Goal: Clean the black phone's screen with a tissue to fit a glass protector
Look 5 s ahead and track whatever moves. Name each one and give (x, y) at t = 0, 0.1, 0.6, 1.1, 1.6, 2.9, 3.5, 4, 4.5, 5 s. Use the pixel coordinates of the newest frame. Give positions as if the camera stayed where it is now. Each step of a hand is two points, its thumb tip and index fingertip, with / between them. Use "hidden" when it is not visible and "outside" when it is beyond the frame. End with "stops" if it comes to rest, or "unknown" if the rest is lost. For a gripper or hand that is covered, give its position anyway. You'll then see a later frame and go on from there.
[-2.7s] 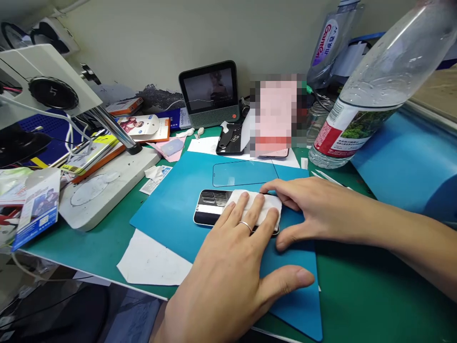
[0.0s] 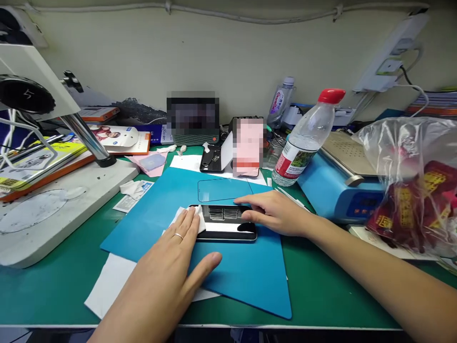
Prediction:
white folded tissue: (187, 219) (188, 220) (217, 219) (225, 219) (195, 214) (197, 213) (245, 219) (202, 224) (212, 213) (246, 218)
left hand: (218, 252)/(202, 211) (216, 252)/(201, 212) (246, 251)/(234, 216) (246, 255)/(240, 218) (221, 246)/(209, 209) (220, 236)/(207, 204) (302, 263)/(256, 214) (236, 261)/(215, 217) (261, 249)/(226, 207) (299, 264)/(257, 215)
right hand: (239, 213)/(233, 202) (240, 210)/(233, 202) (249, 202)/(235, 198) (246, 208)/(235, 207) (246, 207)/(243, 217) (249, 197)/(272, 213) (248, 200)/(264, 216) (247, 199)/(260, 216) (246, 197)/(254, 214) (249, 195)/(247, 208)

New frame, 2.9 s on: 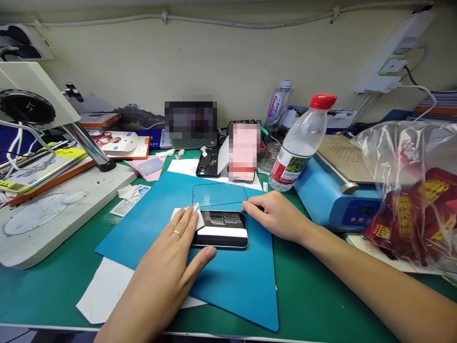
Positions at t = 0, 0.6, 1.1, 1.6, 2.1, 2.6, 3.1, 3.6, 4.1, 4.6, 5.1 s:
white folded tissue: (188, 218) (235, 225) (191, 230) (202, 219) (236, 224) (194, 225) (201, 220) (226, 221) (228, 222) (223, 230) (194, 226)
left hand: (209, 242)/(199, 209) (289, 273)/(248, 220) (221, 269)/(205, 223) (247, 257)/(217, 213) (285, 274)/(248, 221) (222, 264)/(209, 219) (236, 261)/(216, 216) (268, 266)/(240, 218) (276, 274)/(242, 217) (263, 284)/(239, 224) (221, 269)/(210, 220)
right hand: (240, 203)/(263, 220) (239, 206)/(255, 222) (238, 205)/(252, 222) (237, 202)/(246, 220) (240, 201)/(239, 214) (237, 198)/(241, 213) (236, 199)/(238, 213) (236, 199)/(246, 218) (234, 199)/(242, 217) (236, 200)/(238, 214) (237, 200)/(233, 210)

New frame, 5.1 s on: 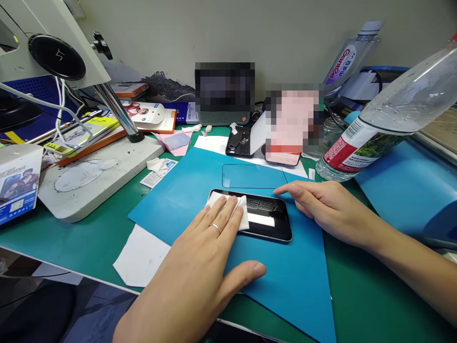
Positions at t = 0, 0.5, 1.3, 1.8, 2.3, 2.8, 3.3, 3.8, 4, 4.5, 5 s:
white folded tissue: (228, 210) (222, 207) (270, 215) (274, 224) (225, 205) (251, 207) (272, 215) (250, 221) (224, 215) (219, 203) (286, 220)
left hand: (264, 264)/(246, 206) (263, 258)/(240, 202) (346, 296)/(285, 213) (355, 325)/(288, 220) (262, 252)/(239, 199) (316, 271)/(267, 202) (331, 283)/(292, 215) (301, 292)/(268, 218) (265, 267)/(241, 209) (265, 250)/(233, 196) (368, 305)/(292, 214)
right hand: (287, 186)/(272, 199) (283, 187)/(271, 198) (286, 189)/(277, 204) (288, 189)/(277, 205) (284, 188)/(279, 206) (281, 190)/(284, 210) (286, 192)/(288, 212) (281, 192)/(280, 206) (278, 192)/(281, 207) (276, 190)/(286, 208) (282, 194)/(303, 214)

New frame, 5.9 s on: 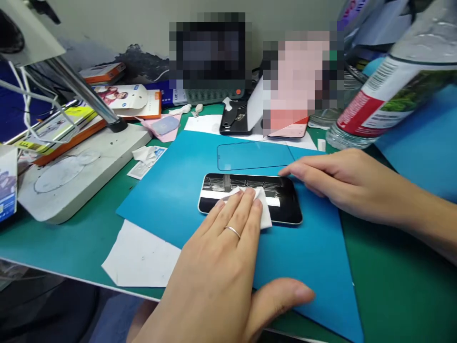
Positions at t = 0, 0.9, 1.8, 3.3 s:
white folded tissue: (246, 207) (255, 192) (228, 191) (148, 195)
left hand: (321, 288)/(262, 201) (328, 268)/(264, 185) (292, 244)/(249, 182) (244, 226)/(214, 156)

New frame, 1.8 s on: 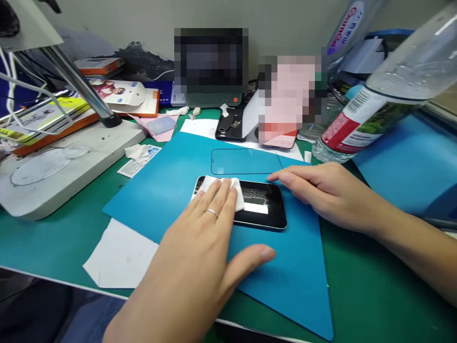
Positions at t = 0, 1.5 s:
white folded tissue: (221, 193) (141, 193)
black-edged glass screen protector: (247, 162) (309, 131)
left hand: (275, 246)/(240, 186) (233, 228)/(209, 159)

